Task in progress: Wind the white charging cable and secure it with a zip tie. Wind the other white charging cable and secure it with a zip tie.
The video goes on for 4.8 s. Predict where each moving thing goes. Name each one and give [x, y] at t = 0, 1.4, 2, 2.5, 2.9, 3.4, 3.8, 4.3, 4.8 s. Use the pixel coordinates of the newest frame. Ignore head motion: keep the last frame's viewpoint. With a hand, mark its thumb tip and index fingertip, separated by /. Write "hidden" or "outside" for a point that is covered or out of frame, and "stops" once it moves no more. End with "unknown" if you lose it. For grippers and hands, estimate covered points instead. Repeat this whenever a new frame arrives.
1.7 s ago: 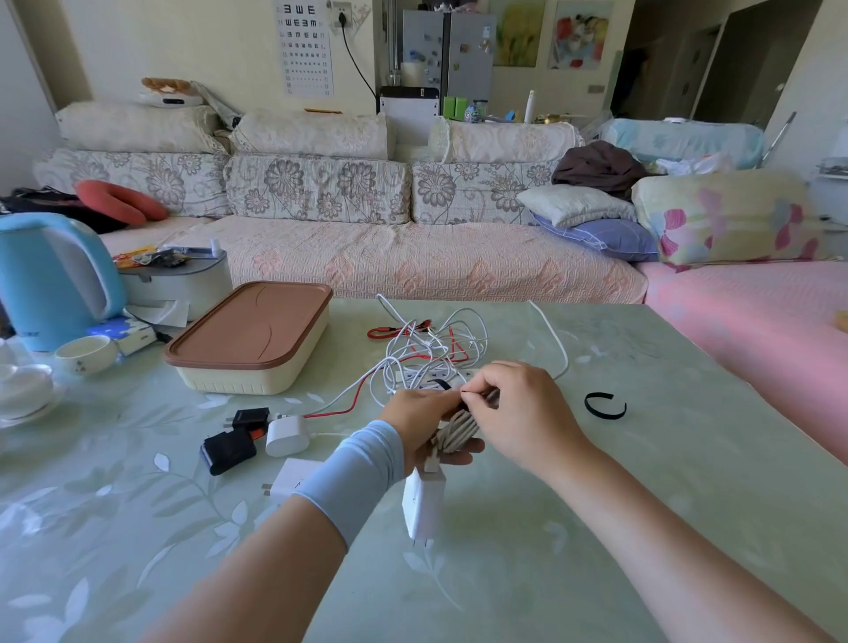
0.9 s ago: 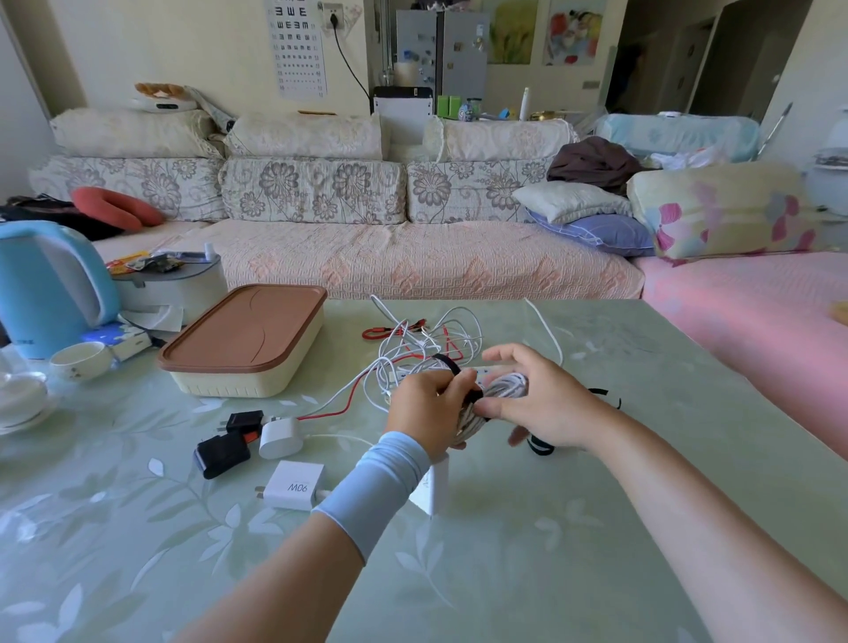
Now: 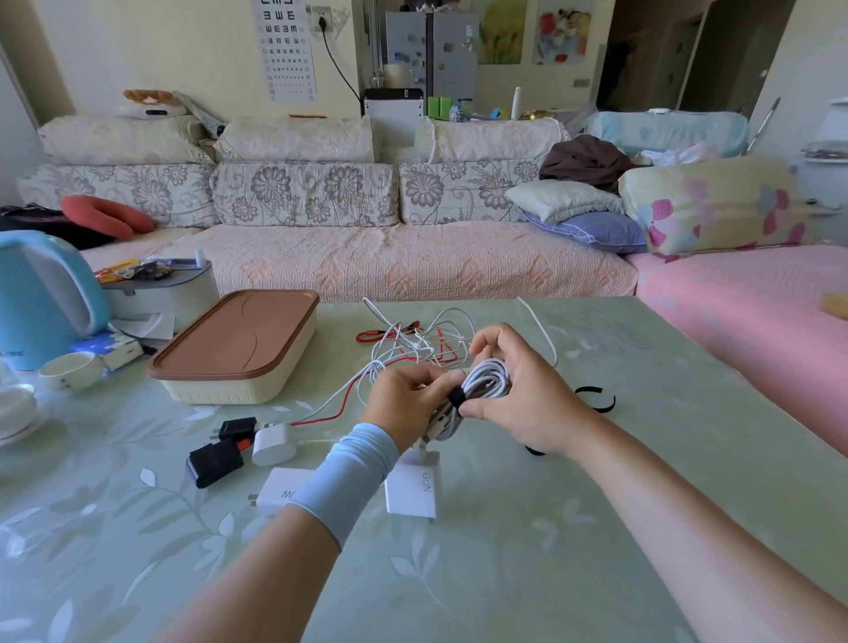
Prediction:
white charger with coiled cable: [450, 414] [426, 415] [441, 412] [436, 398] [394, 404] [239, 443] [115, 529] [88, 528] [7, 532]
black cable tie: [457, 396] [441, 388] [458, 397] [450, 382] [386, 375] [206, 430] [79, 524] [34, 526] outside
left hand: [459, 372]/[456, 388] [439, 385]/[447, 399] [458, 380]/[461, 403] [444, 374]/[450, 386] [402, 380]/[386, 355] [215, 447]/[180, 416] [69, 548]/[63, 501] [6, 538]/[68, 499] [227, 464]/[258, 448]
right hand: [461, 410]/[471, 358] [447, 387]/[451, 384] [457, 404]/[466, 373] [436, 461]/[442, 394] [406, 459]/[403, 448] [262, 489]/[285, 459] [181, 537]/[156, 501] [78, 552]/[76, 512] [258, 524]/[269, 460]

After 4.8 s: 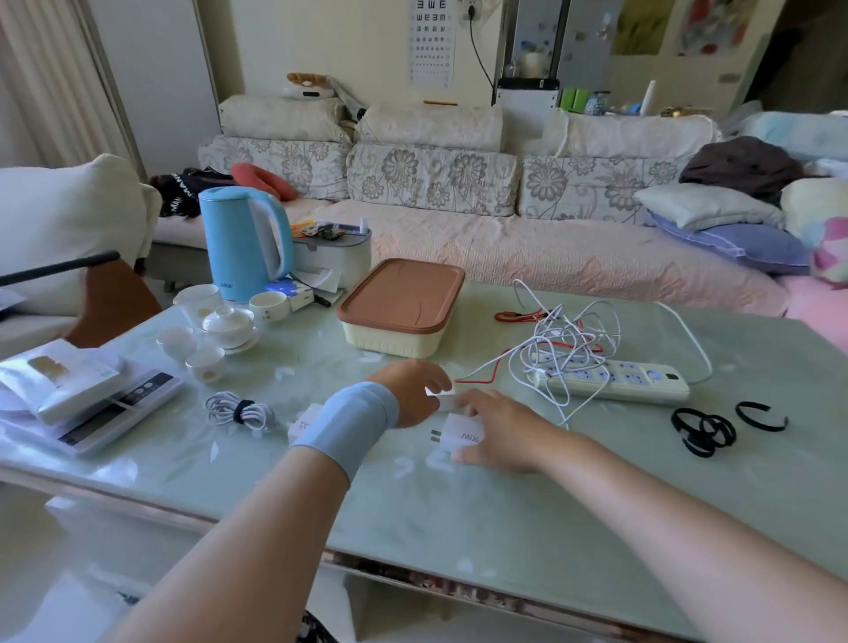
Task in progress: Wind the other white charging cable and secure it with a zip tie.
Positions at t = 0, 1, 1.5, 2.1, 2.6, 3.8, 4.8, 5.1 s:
white 90W charger with cable: [461, 434] [568, 529] [575, 529] [591, 528] [603, 525] [565, 516] [603, 500] [579, 510]
tangle of white and red cables: [563, 345] [563, 345] [579, 338] [589, 322] [595, 333] [590, 339] [557, 344] [562, 347]
left hand: [431, 398]/[452, 390] [590, 402]/[568, 394] [562, 330]/[568, 340] [619, 331]/[645, 352] [613, 379]/[641, 402] [617, 315]/[594, 328] [550, 215]/[575, 245] [506, 272]/[516, 254]
right hand: [452, 453]/[454, 403] [622, 425]/[617, 430] [629, 429]/[625, 447] [619, 412]/[606, 427] [643, 382]/[639, 332] [612, 347]/[611, 346] [610, 321]/[608, 319] [617, 324]/[617, 324]

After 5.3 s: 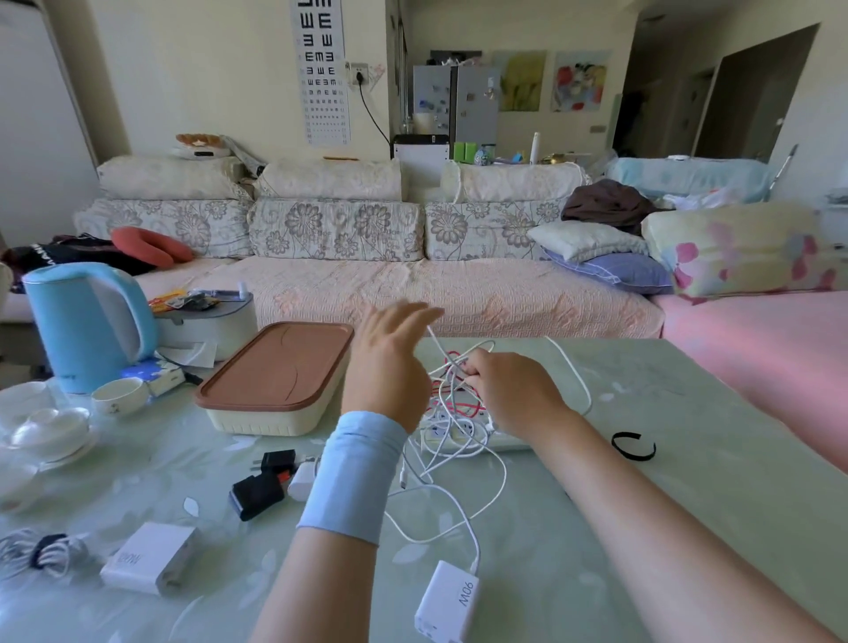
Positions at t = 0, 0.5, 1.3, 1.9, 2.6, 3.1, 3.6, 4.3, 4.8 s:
tangle of white and red cables: [448, 402] [447, 394] [438, 403] [434, 412] [423, 422] [419, 409] [412, 426] [434, 417] [419, 431]
left hand: [393, 366]/[433, 313] [429, 364]/[421, 365] [432, 368]/[407, 375] [429, 379]/[421, 390] [416, 360]/[408, 377] [383, 350]/[387, 368] [393, 356]/[392, 371] [410, 371]/[415, 342] [398, 370]/[400, 354]
right hand: [469, 370]/[470, 364] [464, 365]/[463, 343] [467, 357]/[458, 363] [457, 360]/[480, 323] [431, 387]/[415, 389] [460, 368]/[458, 385] [422, 398]/[424, 401] [462, 367]/[439, 313] [413, 402]/[408, 398]

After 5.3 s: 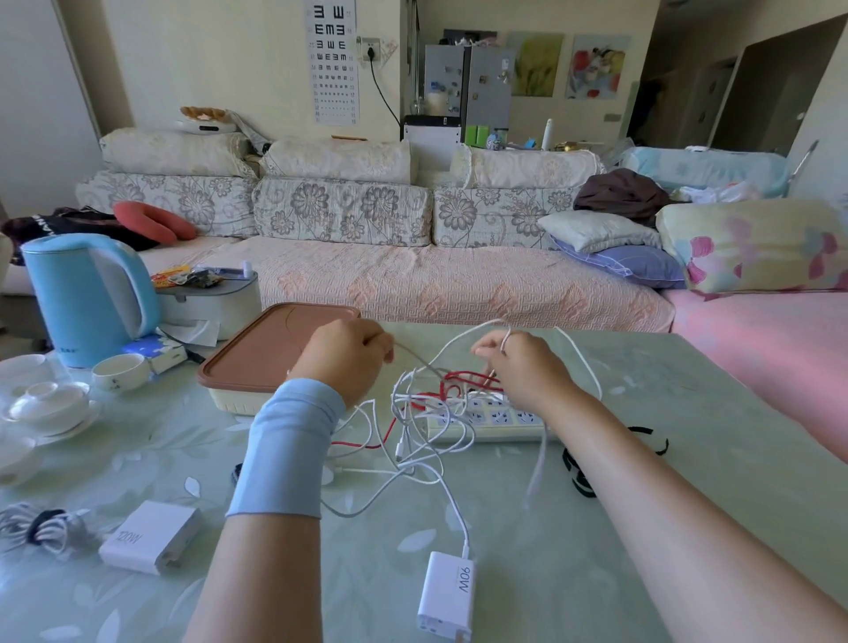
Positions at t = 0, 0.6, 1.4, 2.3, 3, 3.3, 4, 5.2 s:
tangle of white and red cables: [437, 404] [435, 413] [419, 401] [438, 410] [449, 407] [447, 418] [440, 421] [433, 421]
left hand: [385, 334]/[388, 360] [395, 331]/[393, 357] [398, 298]/[399, 332] [330, 333]/[338, 307] [392, 298]/[374, 315] [392, 316]/[379, 326] [321, 281]/[321, 305] [401, 302]/[379, 341]
right hand: [482, 347]/[476, 356] [477, 353]/[449, 300] [433, 364]/[437, 363] [479, 328]/[493, 352] [513, 366]/[515, 376] [511, 374]/[520, 382] [450, 339]/[441, 361] [437, 384]/[441, 380]

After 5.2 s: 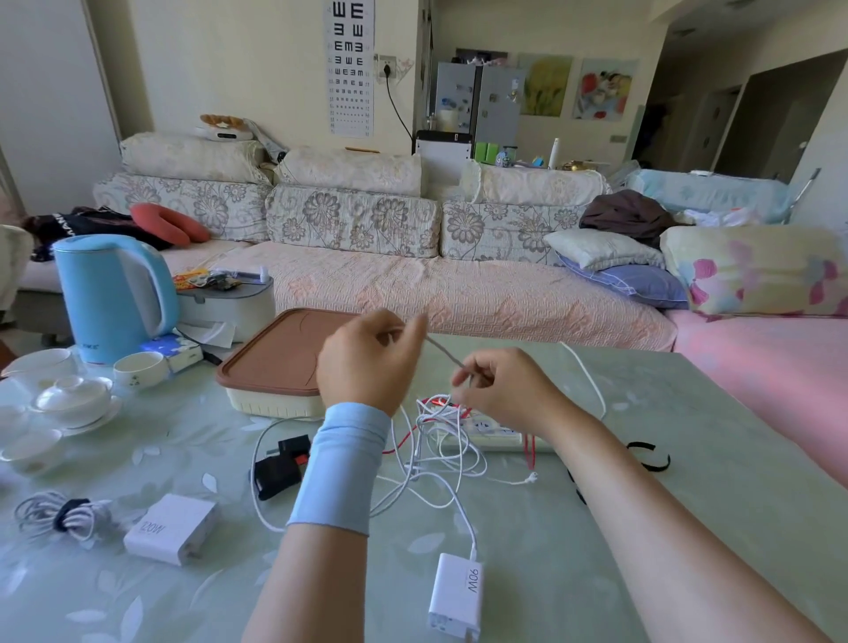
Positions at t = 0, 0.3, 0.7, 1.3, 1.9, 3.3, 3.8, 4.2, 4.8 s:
white 90W charger with cable: [457, 595] [456, 592] [457, 594] [458, 593] [456, 594] [630, 584] [631, 599] [663, 603] [663, 604]
bunch of black cable ties: [579, 489] [579, 489] [579, 489] [579, 489] [579, 489] [579, 489] [579, 489] [579, 489] [607, 465]
tangle of white and red cables: [448, 427] [449, 426] [455, 426] [456, 427] [471, 431] [486, 433] stops
left hand: [425, 312]/[403, 348] [334, 288]/[339, 322] [440, 354]/[454, 353] [374, 315]/[382, 338] [453, 394]/[454, 399] [478, 558]/[484, 506] [533, 530]/[534, 539] [574, 560]/[562, 520] [601, 491]/[606, 482]
right hand: [452, 391]/[456, 388] [477, 387]/[474, 406] [455, 354]/[450, 345] [488, 362]/[482, 388] [476, 420]/[504, 445] [577, 549]/[549, 516] [590, 545]/[578, 549] [633, 532]/[594, 516] [656, 484]/[640, 472]

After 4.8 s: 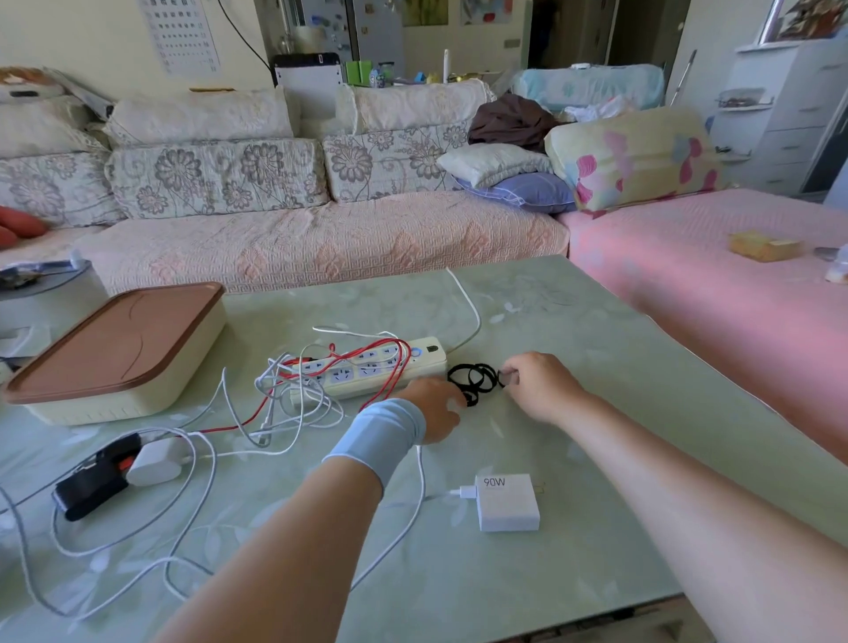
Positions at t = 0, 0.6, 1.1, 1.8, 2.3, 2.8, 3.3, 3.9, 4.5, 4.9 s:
white 90W charger with cable: [506, 502] [506, 502] [506, 502] [509, 509] [504, 521] [438, 481] [292, 500] [353, 429] [297, 482] [299, 431]
black cable tie: [506, 377] [445, 355] [407, 418] [387, 426] [387, 426] [387, 426] hidden hidden hidden hidden
bunch of black cable ties: [473, 381] [481, 369] [485, 363] stops
left hand: [455, 410]/[466, 399] [426, 377]/[451, 335] [384, 419]/[392, 411] [373, 504]/[392, 506] [375, 479]/[383, 493] [285, 422]/[244, 461] [190, 300]/[218, 310] [274, 404]/[292, 429] [231, 334]/[244, 326] [211, 436]/[229, 448]
right hand: [515, 388]/[503, 380] [467, 364]/[456, 360] [443, 404]/[419, 396] [450, 458]/[427, 470] [448, 489]/[452, 501] [396, 419]/[377, 436] [183, 451]/[210, 451] [298, 357]/[287, 376] [226, 395]/[220, 425] [248, 347]/[234, 371]

